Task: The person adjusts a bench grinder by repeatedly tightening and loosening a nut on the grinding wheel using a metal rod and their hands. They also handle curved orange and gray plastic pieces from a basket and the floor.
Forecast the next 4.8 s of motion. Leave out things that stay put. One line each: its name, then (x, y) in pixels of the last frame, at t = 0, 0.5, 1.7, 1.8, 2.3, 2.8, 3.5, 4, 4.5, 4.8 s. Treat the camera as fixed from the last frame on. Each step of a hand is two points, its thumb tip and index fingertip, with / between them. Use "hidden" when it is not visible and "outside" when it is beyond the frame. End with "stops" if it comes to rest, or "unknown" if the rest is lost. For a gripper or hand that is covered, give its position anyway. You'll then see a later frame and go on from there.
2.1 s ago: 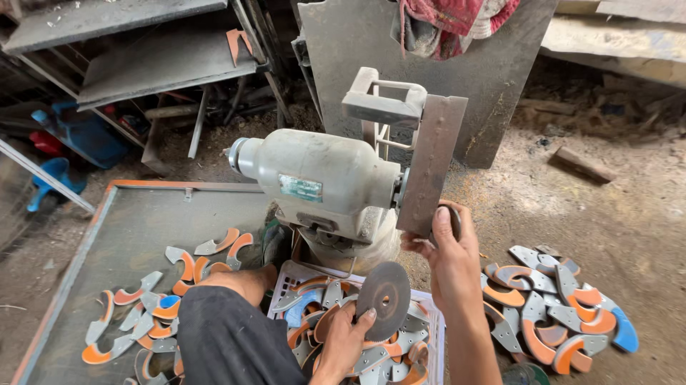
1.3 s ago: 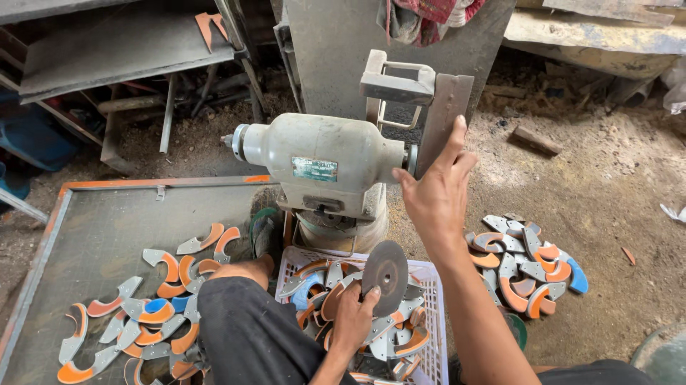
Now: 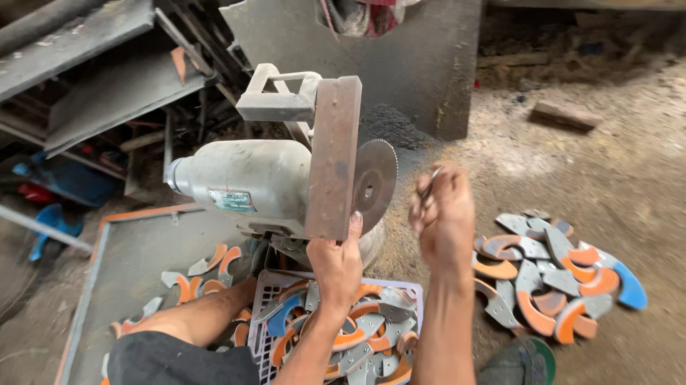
circular saw blade: (370, 190) (360, 183) (343, 184) hidden hidden hidden hidden hidden hidden hidden
round metal flange washer: (429, 187) (390, 183) (385, 192) (385, 193) (366, 187) hidden hidden hidden hidden hidden
small metal spacer ring: hidden hidden hidden hidden hidden (408, 299) (434, 295) (438, 286) (360, 181) hidden
left hand: (357, 215)/(354, 211) (354, 208)/(341, 191) (331, 218)/(332, 214) (321, 224)/(324, 211) (324, 229)/(323, 221) (330, 223)/(329, 219) (334, 224)/(331, 219) (332, 221)/(328, 215) stops
right hand: (451, 168)/(437, 167) (395, 187)/(408, 165) (383, 204)/(396, 175) (383, 204)/(397, 174) (368, 198)/(374, 174) (329, 200)/(339, 170) (430, 301)/(439, 287) (426, 284)/(437, 275) (355, 189)/(362, 176) (339, 187)/(345, 175)

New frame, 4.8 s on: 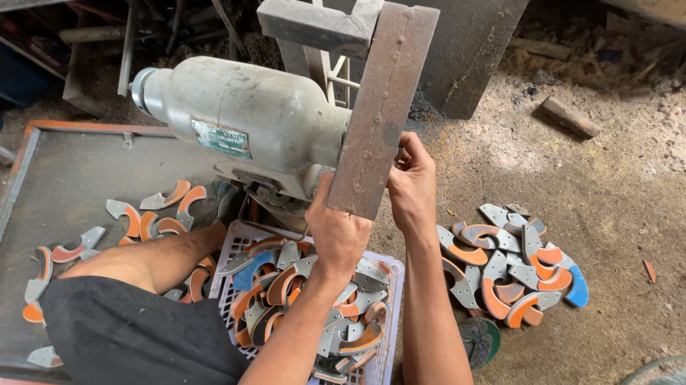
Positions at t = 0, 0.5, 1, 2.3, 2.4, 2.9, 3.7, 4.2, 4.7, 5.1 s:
circular saw blade: hidden hidden hidden hidden hidden (364, 147) (339, 177) hidden hidden hidden
steel hex nut: (414, 158) (415, 160) (398, 154) (406, 210) (425, 192) (425, 192) (457, 145) (469, 170) (405, 159) (401, 154)
left hand: (358, 192)/(360, 180) (357, 192)/(358, 180) (358, 194)/(358, 178) (367, 198)/(362, 180) (366, 203)/(360, 186) (352, 183)/(347, 169) (353, 168)/(346, 154) (365, 181)/(357, 165) (370, 200)/(365, 185) (368, 202)/(363, 184)
right hand: (372, 153)/(380, 142) (412, 166)/(417, 147) (391, 166)/(408, 150) (412, 207)/(411, 203) (406, 221)/(410, 210) (439, 176)/(446, 157) (450, 159)/(451, 155) (468, 192)/(465, 175) (397, 176)/(405, 153) (397, 166)/(401, 146)

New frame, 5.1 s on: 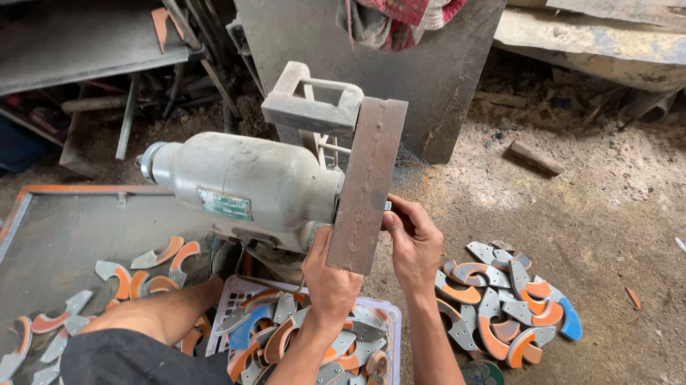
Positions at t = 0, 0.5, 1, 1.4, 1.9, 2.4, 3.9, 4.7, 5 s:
right hand: (385, 212)/(387, 194) (388, 202)/(383, 225) (396, 202)/(386, 203) (387, 215)/(388, 201) (401, 211)/(398, 193) (395, 205)/(386, 237) (394, 191)/(381, 225) (367, 211)/(376, 188) (370, 211)/(374, 188)

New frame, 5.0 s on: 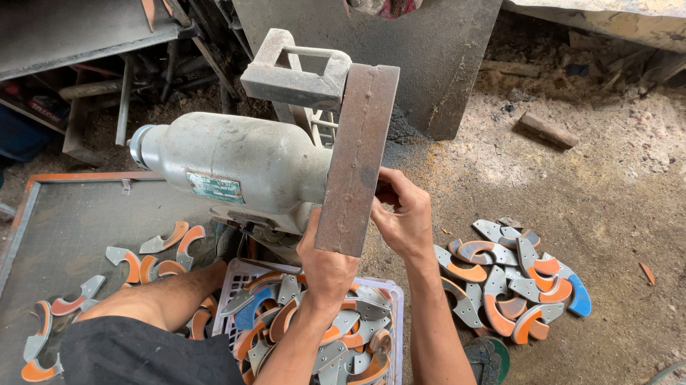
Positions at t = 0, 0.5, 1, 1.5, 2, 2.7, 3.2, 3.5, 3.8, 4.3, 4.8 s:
left hand: (358, 225)/(350, 214) (358, 224)/(351, 213) (359, 225)/(351, 214) (360, 226)/(349, 215) (360, 225)/(351, 211) (358, 229)/(349, 211) (359, 225)/(352, 211) (357, 224)/(351, 210) (340, 247)/(329, 225) (105, 135)/(137, 136) (303, 365)/(308, 361)
right hand: (365, 194)/(369, 169) (362, 197)/(367, 171) (362, 196)/(369, 175) (365, 186)/(367, 178) (367, 196)/(371, 172) (370, 175)/(365, 184) (369, 188)/(369, 177) (359, 200)/(365, 176) (365, 193)/(367, 174) (381, 196)/(376, 184) (320, 324)/(325, 302)

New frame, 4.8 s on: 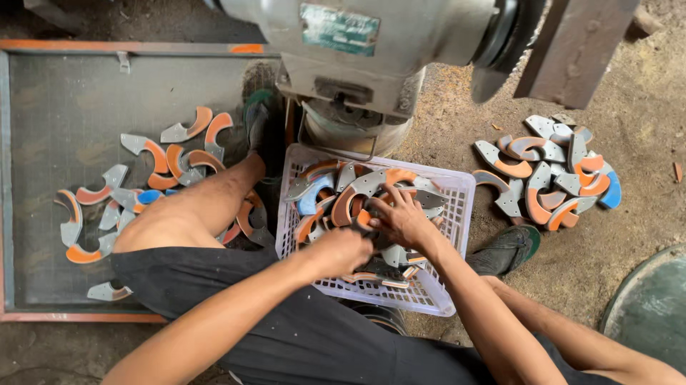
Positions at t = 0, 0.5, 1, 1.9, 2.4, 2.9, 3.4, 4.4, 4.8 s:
metal rod tool with dark handle: hidden hidden hidden (322, 195) (321, 187) (308, 193) (316, 193) outside outside
left hand: (365, 259)/(367, 256) (362, 288)/(362, 278) (318, 229)/(325, 217) (310, 206)/(308, 186) (314, 203)/(307, 181) (303, 204)/(295, 180) (309, 202)/(292, 185) (429, 146)/(423, 143) outside
right hand: (372, 224)/(373, 204) (395, 275)/(393, 265) (385, 284)/(366, 271) (347, 261)/(340, 239) (350, 261)/(343, 245) (381, 259)/(362, 253) (368, 200)/(371, 192) outside outside

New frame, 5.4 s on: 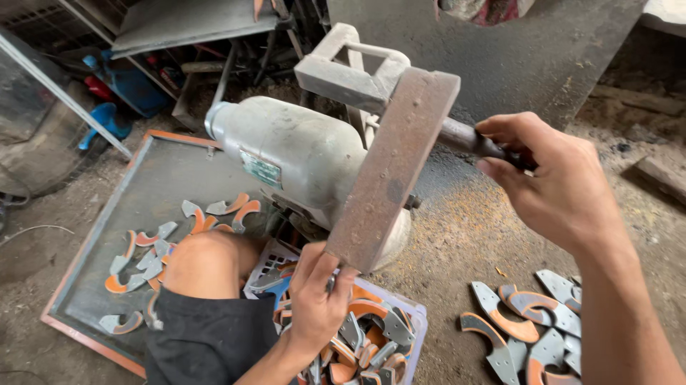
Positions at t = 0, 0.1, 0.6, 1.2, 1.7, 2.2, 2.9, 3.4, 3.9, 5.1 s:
circular saw blade: (400, 193) (400, 192) (402, 187) (405, 187) (405, 199) hidden hidden (393, 229) (411, 192) hidden
metal rod tool with dark handle: (477, 142) (468, 146) (496, 140) (483, 139) (531, 159) (428, 185) (432, 188) (430, 190) (440, 190) (434, 188)
thin flat metal tool: (332, 280) hidden hidden hidden (308, 262) (308, 262) hidden hidden hidden hidden
left hand: (356, 262)/(344, 254) (366, 257)/(358, 243) (373, 246)/(371, 240) (368, 236)/(363, 227) (254, 227)/(258, 218) (197, 117)/(224, 121) (316, 252)/(320, 240) (336, 223)/(358, 207) (362, 229)/(372, 206) (344, 239)/(358, 222)
right hand: (480, 165)/(484, 132) (474, 168)/(479, 131) (508, 165)/(516, 123) (494, 164)/(504, 129) (461, 174)/(472, 171) (400, 202)/(404, 199) (396, 210)/(403, 192) (402, 214)/(412, 197) (399, 213)/(409, 193) (412, 197)/(409, 205)

